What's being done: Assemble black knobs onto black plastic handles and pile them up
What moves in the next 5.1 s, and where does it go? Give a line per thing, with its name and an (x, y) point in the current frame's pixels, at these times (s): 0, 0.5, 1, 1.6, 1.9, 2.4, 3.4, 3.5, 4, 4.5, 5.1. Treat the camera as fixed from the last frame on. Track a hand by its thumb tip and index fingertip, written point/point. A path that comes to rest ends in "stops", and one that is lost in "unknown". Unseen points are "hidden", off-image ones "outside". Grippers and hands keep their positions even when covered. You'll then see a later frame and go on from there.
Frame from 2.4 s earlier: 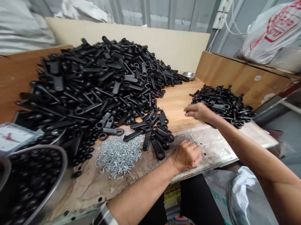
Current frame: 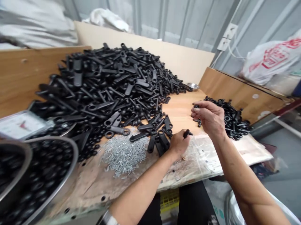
black plastic crank handle: (187, 134) (181, 131) (182, 131) (184, 134) (183, 134) (183, 133) (240, 110) (234, 111) hidden hidden hidden
small black ball knob: (196, 106) (192, 131) (192, 132) (191, 134) (189, 134) (191, 133) hidden hidden hidden hidden hidden
black plastic crank handle: hidden hidden hidden hidden hidden hidden hidden hidden (167, 125) (174, 128) (181, 128)
left hand: (188, 135)/(190, 135) (184, 133)/(184, 134) (185, 133)/(184, 136) (187, 138)/(189, 140) (184, 137)/(185, 137) (183, 136)/(185, 137) (191, 141)/(188, 127) (193, 143)/(193, 131) (201, 159)/(198, 159) (198, 150)/(196, 153) (190, 130)/(186, 130)
right hand: (193, 112)/(193, 107) (191, 135)/(189, 130) (192, 132)/(188, 132) (193, 132)/(189, 136) (197, 127)/(189, 131) (193, 134)/(188, 133) (244, 103)/(246, 103) (234, 109)/(236, 108) (172, 137)/(173, 136) (184, 135)/(187, 139) (189, 143)/(189, 144)

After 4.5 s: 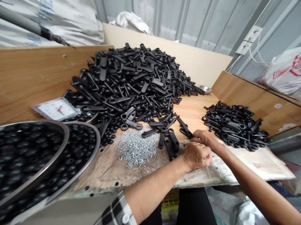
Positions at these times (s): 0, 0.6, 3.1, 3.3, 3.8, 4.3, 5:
black plastic crank handle: (185, 129) (193, 129) hidden (193, 132) (193, 130) stops
small black ball knob: hidden hidden (166, 108) (211, 113) (202, 131) (199, 130) (202, 129)
left hand: (209, 154)/(206, 156) (202, 132)/(198, 132) (201, 144)/(202, 144) (197, 135)/(196, 138) (194, 133)/(193, 134) (200, 130)/(198, 130) (193, 132)/(193, 133)
right hand: (195, 137)/(197, 141) (201, 145)/(200, 147) (169, 112)/(166, 110) (210, 115)/(208, 112) (203, 134)/(200, 130) (199, 134)/(195, 128) (205, 131)/(200, 128)

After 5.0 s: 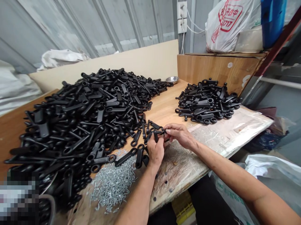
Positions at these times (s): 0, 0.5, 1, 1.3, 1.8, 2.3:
black plastic crank handle: (157, 136) (159, 136) (161, 137) (164, 136) (173, 118) hidden
small black ball knob: (165, 131) (165, 132) (166, 134) (168, 135) (180, 112) hidden
left hand: (162, 137)/(163, 137) (162, 137)/(164, 137) (161, 138)/(161, 137) (161, 139)/(160, 135) (172, 139)/(158, 128) (177, 146)/(177, 139)
right hand: (167, 132)/(164, 131) (167, 131)/(163, 132) (167, 133)/(164, 136) (168, 133)/(168, 138) (180, 109)/(180, 111) unknown

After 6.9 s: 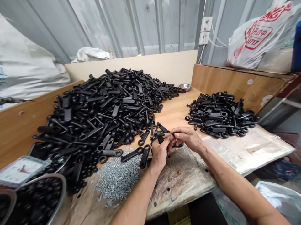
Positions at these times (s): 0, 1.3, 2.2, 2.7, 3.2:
black plastic crank handle: (161, 139) (163, 138) (167, 140) (177, 130) (221, 111)
small black ball knob: (173, 134) (172, 135) (173, 138) (183, 124) hidden
left hand: (171, 137)/(171, 141) (168, 140)/(169, 139) (167, 141)/(167, 138) (177, 142)/(166, 131) (177, 146)/(177, 139)
right hand: (175, 135)/(171, 133) (173, 135)/(169, 136) (174, 136)/(175, 142) (181, 121)/(181, 125) (220, 103)/(222, 101)

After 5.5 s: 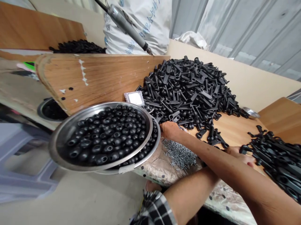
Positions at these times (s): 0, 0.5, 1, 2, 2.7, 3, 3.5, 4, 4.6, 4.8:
black plastic crank handle: (245, 150) (231, 142) (236, 145) (236, 143) (236, 143) (242, 144) (235, 143) (242, 146) (239, 146) (238, 147)
small black ball knob: hidden (251, 133) (250, 148) (252, 146) (248, 149) (258, 150) (259, 150) (255, 150) (252, 150) (250, 151)
left hand: (254, 162)/(251, 164) (245, 144)/(242, 148) (239, 149)/(236, 148) (241, 147)/(238, 147) (250, 148)/(244, 145) (252, 150)/(246, 149) (241, 151)/(240, 152) (244, 152)/(244, 153) (236, 148)/(237, 149) (234, 147)/(233, 146)
right hand: (162, 133)/(161, 132) (252, 134)/(245, 130) (255, 149)/(248, 147) (256, 151)/(248, 147) (247, 152)/(244, 146) (259, 152)/(252, 147) (259, 154)/(256, 149) (255, 154)/(251, 149) (256, 153)/(248, 149) (254, 152)/(247, 150)

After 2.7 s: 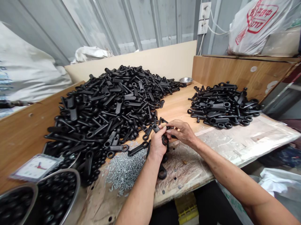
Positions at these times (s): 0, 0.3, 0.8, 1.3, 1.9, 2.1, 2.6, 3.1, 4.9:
black plastic crank handle: (158, 131) (159, 130) (161, 129) (163, 130) (164, 130) (164, 130) (166, 130) (204, 99) hidden
left hand: (167, 127)/(167, 125) (168, 128)/(168, 128) (168, 132)/(168, 133) (169, 131)/(170, 132) (166, 131)/(168, 130) (165, 131)/(167, 129) (166, 133)/(167, 128) (174, 134)/(165, 122) (175, 136)/(171, 136)
right hand: (168, 131)/(165, 128) (170, 128)/(166, 127) (170, 129)/(169, 125) (169, 131)/(167, 128) (170, 129)/(167, 128) (169, 130)/(167, 130) (170, 128)/(170, 130) (209, 90)/(208, 93) (98, 177)/(95, 180)

